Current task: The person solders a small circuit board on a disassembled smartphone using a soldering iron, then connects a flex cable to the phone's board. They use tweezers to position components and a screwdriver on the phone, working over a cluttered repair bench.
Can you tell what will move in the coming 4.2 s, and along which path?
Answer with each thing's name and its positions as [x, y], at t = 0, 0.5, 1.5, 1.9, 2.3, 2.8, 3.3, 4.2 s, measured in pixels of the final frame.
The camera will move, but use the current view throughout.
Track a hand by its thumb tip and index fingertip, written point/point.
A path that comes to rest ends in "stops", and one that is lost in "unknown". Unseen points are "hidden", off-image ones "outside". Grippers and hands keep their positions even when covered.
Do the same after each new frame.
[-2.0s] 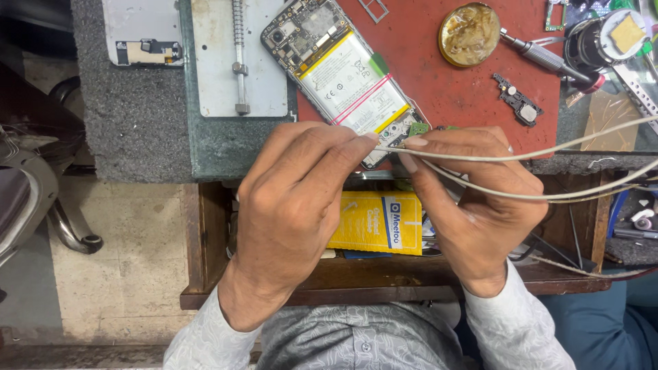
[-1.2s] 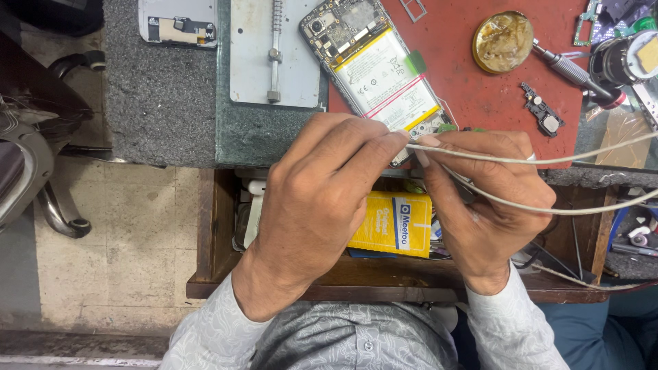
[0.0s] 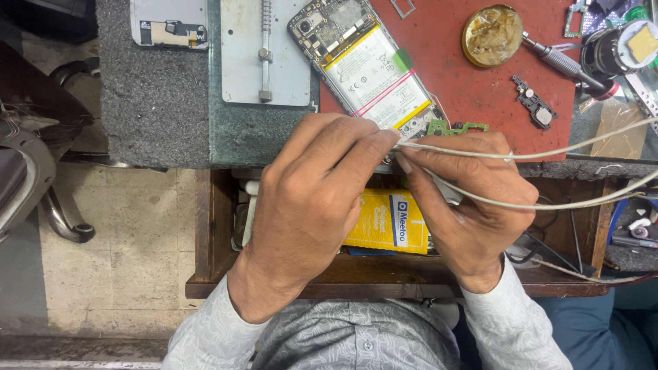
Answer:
white cable: [519, 157] [515, 158] [633, 267] outside stops
small green circuit board: [452, 127] [452, 127] [452, 127] [452, 127] [447, 135] [446, 133] [426, 144] [444, 146]
left hand: [361, 164]/[387, 132] [364, 162]/[388, 130] [463, 284]/[493, 262] [434, 269]/[453, 245] [369, 202]/[373, 180] [395, 172]/[393, 140] [413, 175]/[415, 129] [397, 149]/[428, 82]
right hand: [406, 159]/[415, 146] [404, 160]/[413, 145] [566, 236]/[569, 220] [636, 225]/[650, 213] [456, 155]/[469, 122] [463, 152]/[481, 113] [434, 184]/[450, 127] [419, 193]/[461, 120]

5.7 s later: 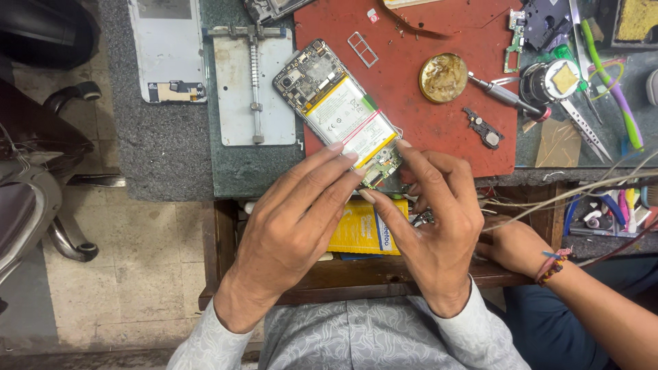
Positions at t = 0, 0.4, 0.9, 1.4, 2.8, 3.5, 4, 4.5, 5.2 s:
small green circuit board: [380, 171] [384, 167] [381, 165] [381, 165] [387, 159] [391, 157] [385, 161] [386, 160] [367, 176]
left hand: [340, 202]/[355, 170] [347, 202]/[357, 178] [348, 206]/[357, 181] [341, 206]/[359, 178] [341, 202]/[349, 177] [344, 202]/[355, 171] [341, 196]/[354, 172] [359, 201]/[362, 160] [348, 192]/[343, 160]
right hand: [373, 196]/[405, 146] [374, 195]/[402, 159] [379, 187]/[399, 156] [399, 176]/[403, 150] [388, 198]/[371, 177] [394, 200]/[374, 169] [403, 189]/[393, 165] [378, 186]/[412, 124] [381, 183]/[385, 142]

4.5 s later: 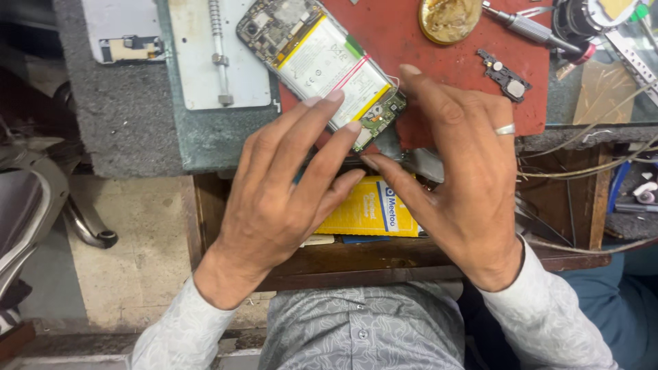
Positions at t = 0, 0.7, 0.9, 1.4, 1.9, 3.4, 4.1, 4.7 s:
small green circuit board: [379, 120] [355, 138] [344, 120] [334, 104] [331, 105] [344, 137] [334, 117] [335, 120]
opened smartphone with battery: [321, 65] [319, 73] [316, 64] [310, 56] [307, 55] [310, 73] [302, 58] [301, 59]
left hand: [355, 174]/[352, 123] [337, 161]/[323, 119] [323, 153]/[298, 119] [308, 150]/[275, 106] [287, 127]/[271, 105] [291, 146]/[269, 117] [278, 124]/[259, 96] [269, 118]/[263, 100]
right hand: [374, 155]/[407, 69] [375, 149]/[373, 94] [402, 117]/[380, 84] [384, 106]/[378, 68] [367, 106]/[380, 74] [388, 137]/[393, 107] [388, 118]/[385, 78] [387, 126]/[386, 88]

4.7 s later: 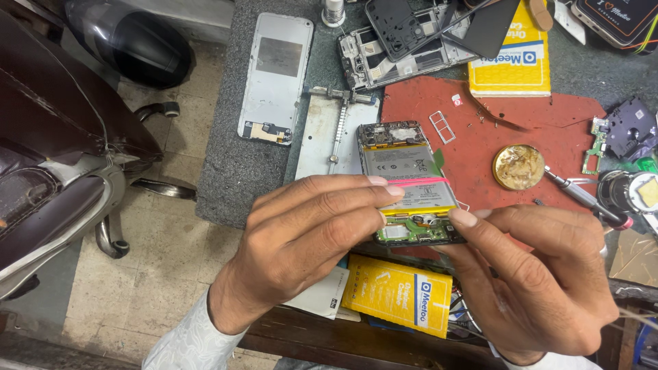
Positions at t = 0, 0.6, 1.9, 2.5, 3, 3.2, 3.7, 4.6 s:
small green circuit board: [416, 228] [417, 229] [457, 237] stops
opened smartphone with battery: [405, 180] [406, 180] [420, 184] [423, 180] [417, 176] [411, 168] stops
left hand: [374, 220]/[379, 210] [371, 222]/[378, 214] [406, 265]/[420, 237] [395, 257]/[416, 235] [407, 265]/[416, 241] [396, 271]/[416, 241] [405, 264]/[423, 240] [418, 268]/[427, 242]
right hand: [452, 240]/[468, 219] [449, 239]/[469, 215] [454, 263]/[457, 249] [441, 268]/[439, 246] [438, 271]/[439, 247] [438, 271]/[440, 245] [445, 264]/[454, 242] [494, 242]/[494, 216]

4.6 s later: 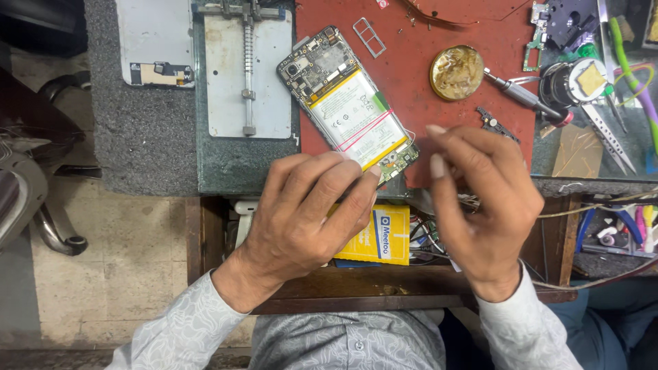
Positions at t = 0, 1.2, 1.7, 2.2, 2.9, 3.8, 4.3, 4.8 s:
metal tweezers: [607, 136] [607, 136] [597, 132] outside [477, 193] [458, 193] stops
left hand: [370, 203]/[373, 174] [396, 159]/[390, 129] [391, 147]/[381, 129] [390, 147]/[382, 126] [399, 147]/[381, 125] [393, 143]/[380, 125] stops
right hand: [441, 162]/[437, 133] [446, 147]/[446, 129] [610, 157]/[635, 145] [654, 184]/[656, 169] [441, 182]/[450, 168] [423, 179]/[434, 165] stops

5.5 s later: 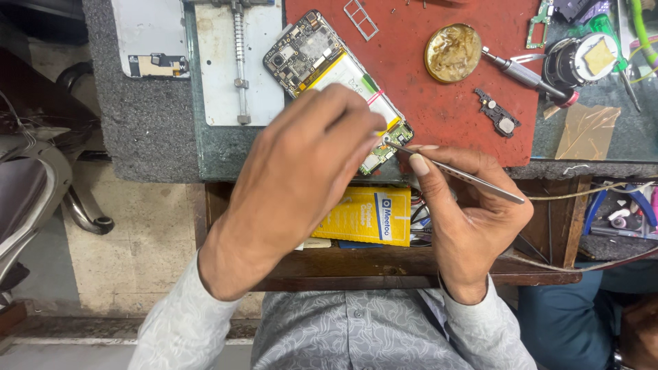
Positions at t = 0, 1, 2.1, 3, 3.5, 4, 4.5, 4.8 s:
metal tweezers: [458, 175] [456, 175] [463, 178] [461, 161] [543, 132] [511, 90] [491, 92] [492, 94]
left hand: [372, 148]/[371, 126] [353, 176]/[371, 149] [347, 174]/[370, 146] [349, 173]/[375, 142] [351, 170]/[377, 138] [356, 172]/[378, 142] [352, 170]/[375, 141] [353, 168]/[377, 142]
right hand: [421, 163]/[429, 149] [419, 163]/[427, 147] [429, 168]/[434, 155] [457, 147]/[448, 138] [539, 103]/[469, 114] [471, 98]/[484, 87] [450, 103]/[463, 92] [447, 101]/[460, 90]

